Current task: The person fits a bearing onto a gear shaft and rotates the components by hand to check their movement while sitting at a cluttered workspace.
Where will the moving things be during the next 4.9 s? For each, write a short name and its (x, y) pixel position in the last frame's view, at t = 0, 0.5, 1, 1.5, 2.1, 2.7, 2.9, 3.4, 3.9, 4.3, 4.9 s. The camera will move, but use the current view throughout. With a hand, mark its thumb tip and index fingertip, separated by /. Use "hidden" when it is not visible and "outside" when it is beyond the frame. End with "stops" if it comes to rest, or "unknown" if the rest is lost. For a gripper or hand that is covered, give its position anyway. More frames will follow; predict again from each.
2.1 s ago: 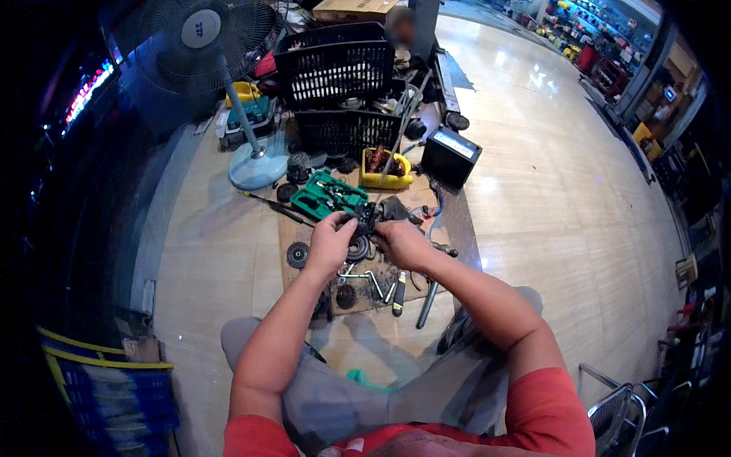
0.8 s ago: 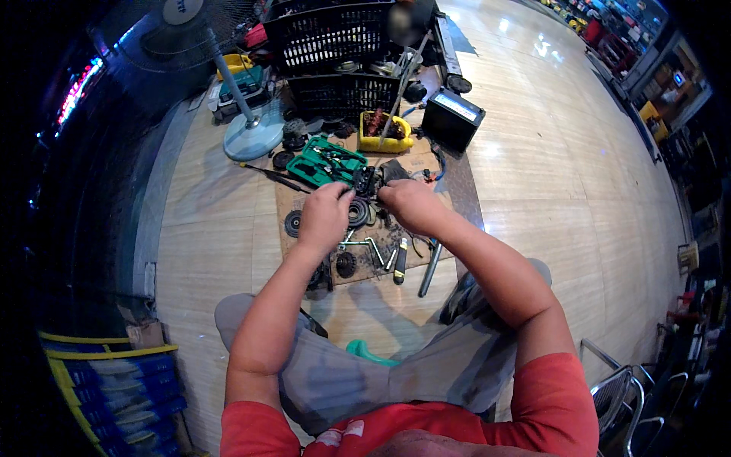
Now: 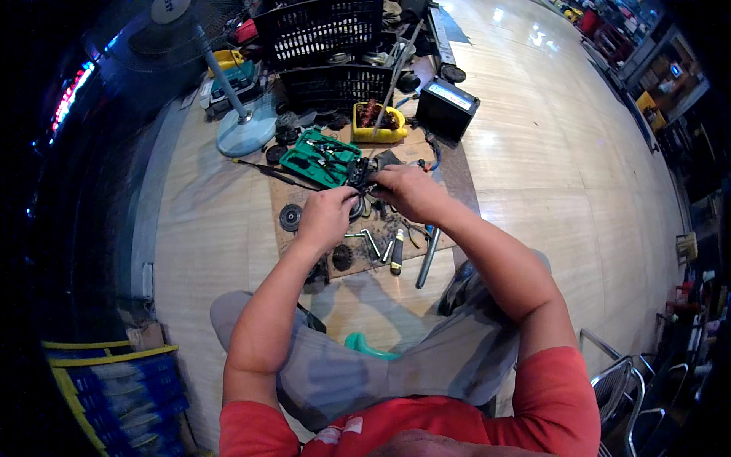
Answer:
small thin dark metal shaft: (364, 191) (362, 189) (366, 189) (360, 182) (364, 191) (369, 185) (364, 180) (358, 181) (359, 187) (366, 201) (369, 207)
left hand: (354, 200)/(353, 192) (354, 199)/(358, 195) (358, 202)/(360, 195) (349, 190)/(351, 185) (364, 201)/(363, 199) (365, 190)/(373, 191) (357, 182)/(364, 185) (344, 184)/(342, 182) (350, 183)/(355, 186) (366, 207)/(369, 211) (364, 218)/(362, 216)
right hand: (379, 196)/(374, 184) (369, 192)/(371, 184) (372, 186)/(375, 181) (369, 184)/(373, 179) (371, 196)/(377, 192) (377, 188)/(378, 185) (372, 186)/(373, 181) (374, 189)/(377, 182) (374, 201)/(371, 177) (376, 207)/(373, 198) (374, 206)/(382, 208)

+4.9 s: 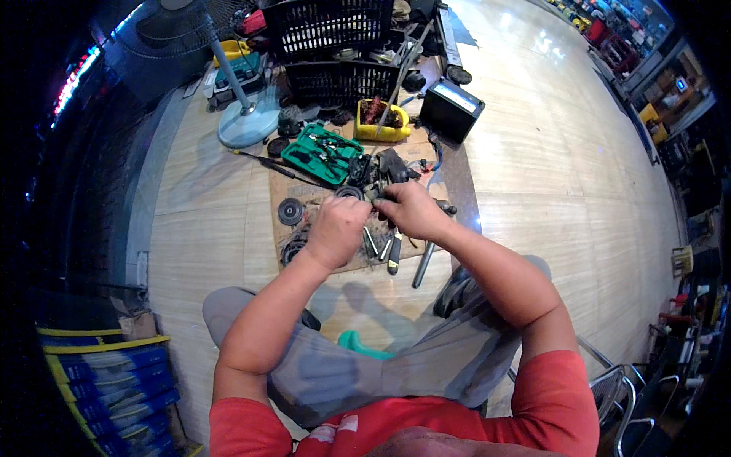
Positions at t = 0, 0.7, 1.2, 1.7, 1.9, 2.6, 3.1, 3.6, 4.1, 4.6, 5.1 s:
small thin dark metal shaft: (372, 205) (369, 205) (370, 213) (366, 218) (364, 217) (365, 216) (369, 219) (373, 210) (373, 220) stops
left hand: (367, 215)/(365, 213) (362, 215)/(362, 216) (366, 222)/(361, 219) (358, 222)/(356, 223) (358, 227)/(354, 225) (358, 228)/(355, 222) (366, 228)/(358, 228) (358, 219)/(359, 217) (363, 228)/(361, 222) stops
right hand: (378, 204)/(386, 206) (376, 206)/(383, 211) (374, 211)/(383, 210) (374, 219)/(378, 218) (371, 219)/(374, 216) (372, 218)/(375, 214) (379, 221)/(379, 218) (385, 212)/(388, 209) (383, 219)/(386, 215) (381, 216)/(383, 215) (381, 219)/(382, 223)

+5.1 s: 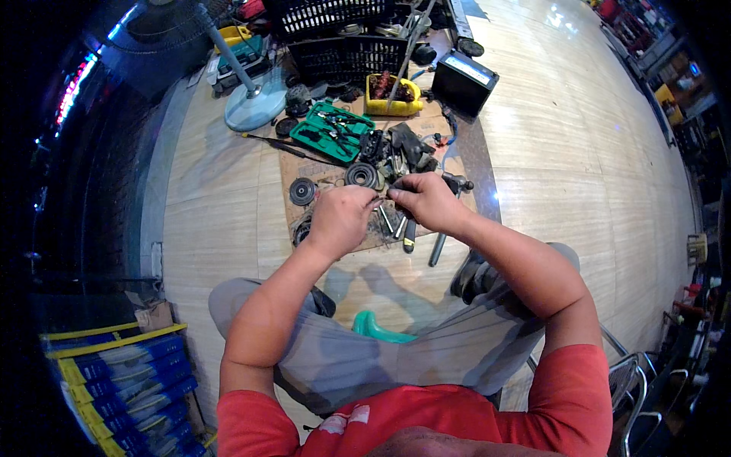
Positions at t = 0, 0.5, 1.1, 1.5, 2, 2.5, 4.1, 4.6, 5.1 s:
left hand: (376, 204)/(373, 199) (380, 206)/(378, 205) (370, 208)/(369, 202) (378, 214)/(386, 189) (369, 204)/(371, 190) (363, 192)/(364, 187) (367, 183)/(368, 186) stops

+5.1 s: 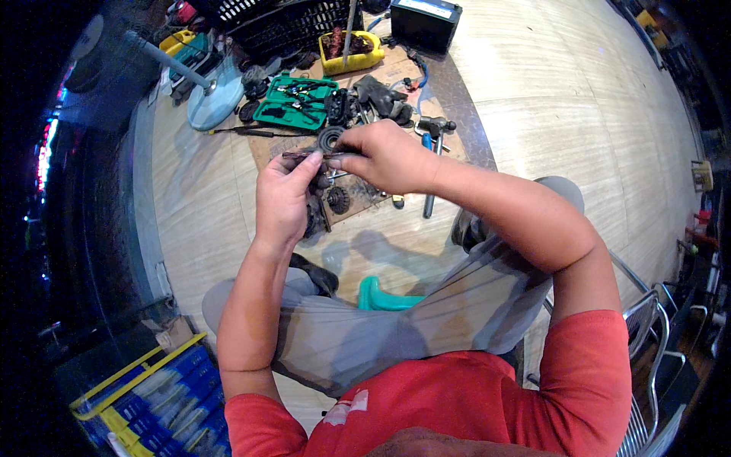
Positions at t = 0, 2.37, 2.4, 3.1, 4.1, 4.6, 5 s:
left hand: (315, 155)/(321, 153) (320, 156)/(325, 154) (320, 155)/(324, 153) (328, 163)/(330, 163) stops

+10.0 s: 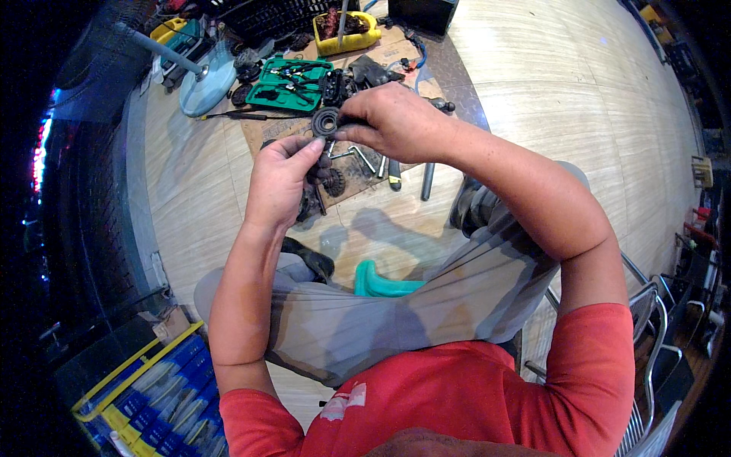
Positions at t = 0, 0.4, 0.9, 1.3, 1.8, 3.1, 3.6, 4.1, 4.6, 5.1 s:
left hand: (318, 142)/(324, 144) (320, 141)/(325, 141) (314, 137)/(323, 140) (314, 135)/(322, 139) (311, 138)/(318, 140) (314, 137)/(321, 139) (310, 134)/(317, 137) (309, 132)/(315, 133) (307, 135)/(314, 129) (311, 139)/(319, 118)

